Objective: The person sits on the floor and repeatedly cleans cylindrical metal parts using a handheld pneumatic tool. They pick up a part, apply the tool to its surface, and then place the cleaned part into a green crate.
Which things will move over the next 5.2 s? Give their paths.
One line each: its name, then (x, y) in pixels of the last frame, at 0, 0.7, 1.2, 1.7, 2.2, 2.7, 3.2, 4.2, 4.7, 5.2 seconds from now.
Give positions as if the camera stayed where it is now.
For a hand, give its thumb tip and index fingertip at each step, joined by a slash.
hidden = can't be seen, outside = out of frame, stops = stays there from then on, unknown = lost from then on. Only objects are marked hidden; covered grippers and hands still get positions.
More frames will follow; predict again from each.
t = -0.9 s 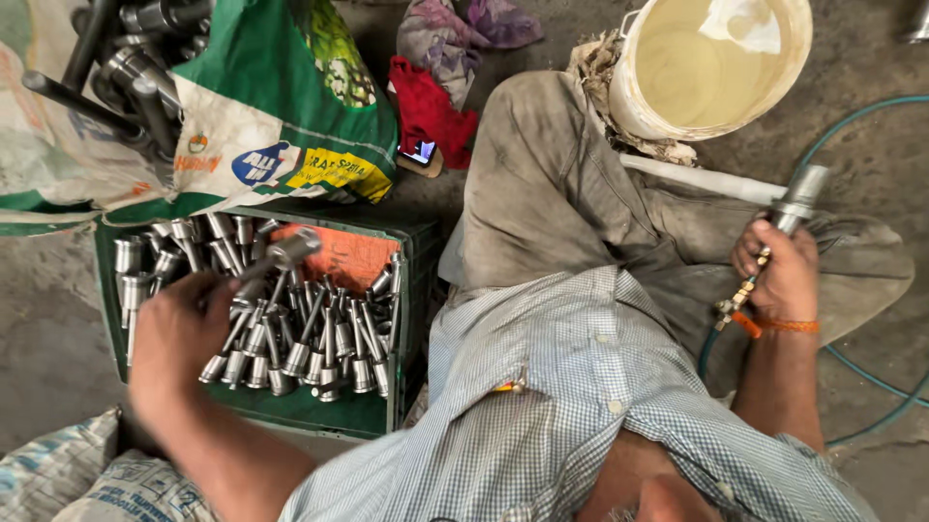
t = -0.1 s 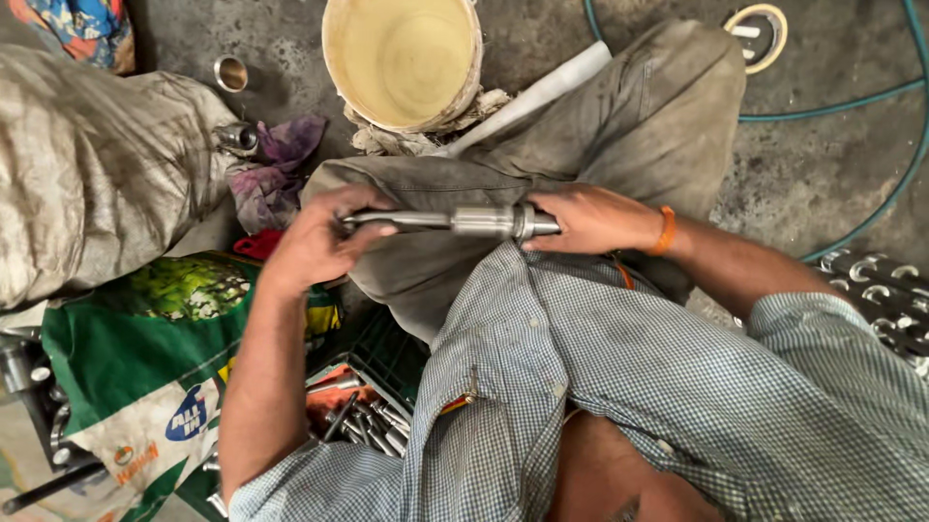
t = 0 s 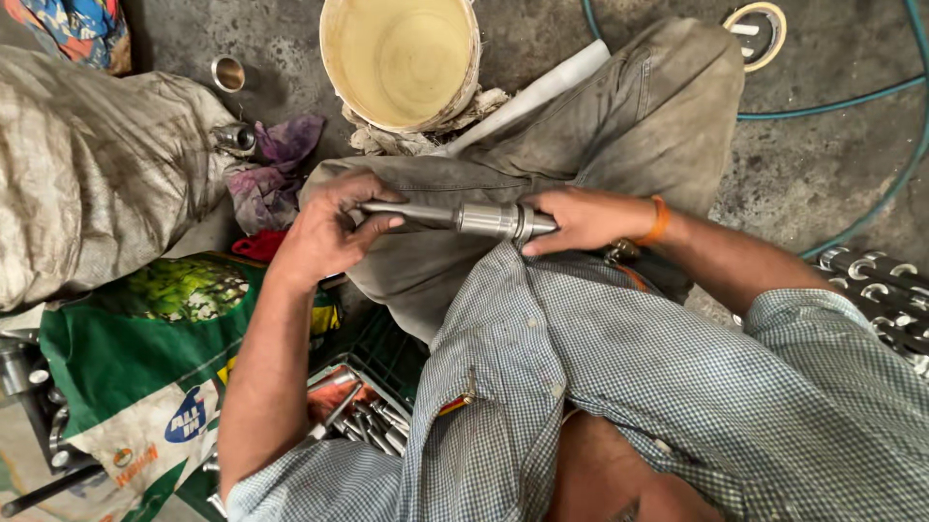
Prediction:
steel cylindrical part with long shaft: (456, 218) (467, 212) (462, 204) (478, 123) outside outside (477, 69) (435, 65) (425, 54) (420, 40)
pneumatic tool with orange valve and hose: (543, 223) (550, 222) (548, 218) (550, 187) (611, 81) (632, 82) (534, 140) (499, 121) (494, 103) (496, 64)
left hand: (398, 225)/(392, 208) (394, 211)/(387, 198) (369, 199)/(383, 164) (400, 100)/(484, 62) (598, 254)/(601, 209) (580, 137)/(586, 117) (508, 106)/(555, 114) (480, 77)/(532, 81) (453, 66)/(516, 61) (456, 65)/(505, 38)
right hand: (530, 256)/(528, 228) (533, 256)/(528, 233) (529, 252)/(522, 227) (531, 211)/(535, 185) (584, 91)/(596, 114) (605, 96)/(616, 120) (562, 150)/(554, 136) (514, 186)/(495, 112) (521, 164)/(515, 90) (534, 83)/(520, 48)

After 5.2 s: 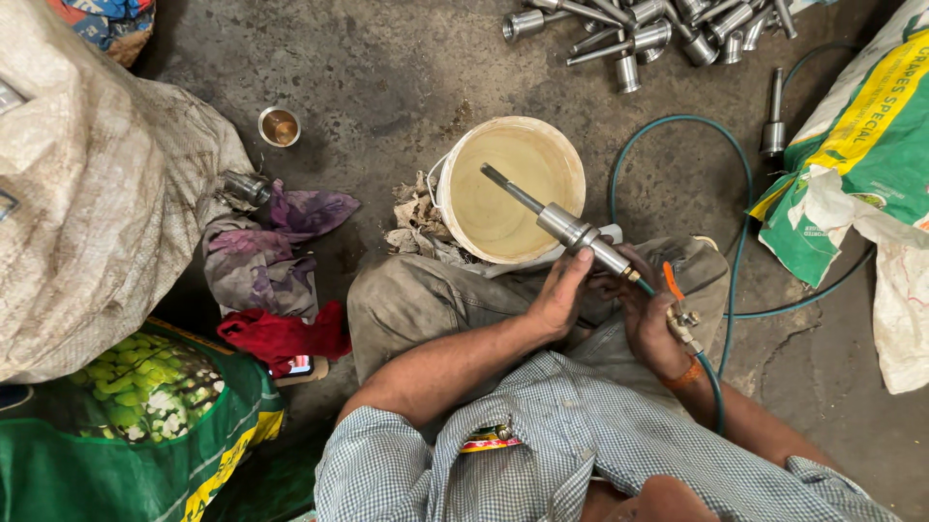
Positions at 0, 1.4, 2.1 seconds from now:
steel cylindrical part with long shaft: (541, 212) (511, 191) (527, 195)
pneumatic tool with orange valve and hose: (611, 260) (573, 214) (591, 233)
left hand: (584, 251)/(611, 238) (570, 232)/(577, 220) (547, 224)/(586, 227)
right hand: (669, 299)/(621, 250) (641, 214)/(587, 211) (664, 260)/(607, 235)

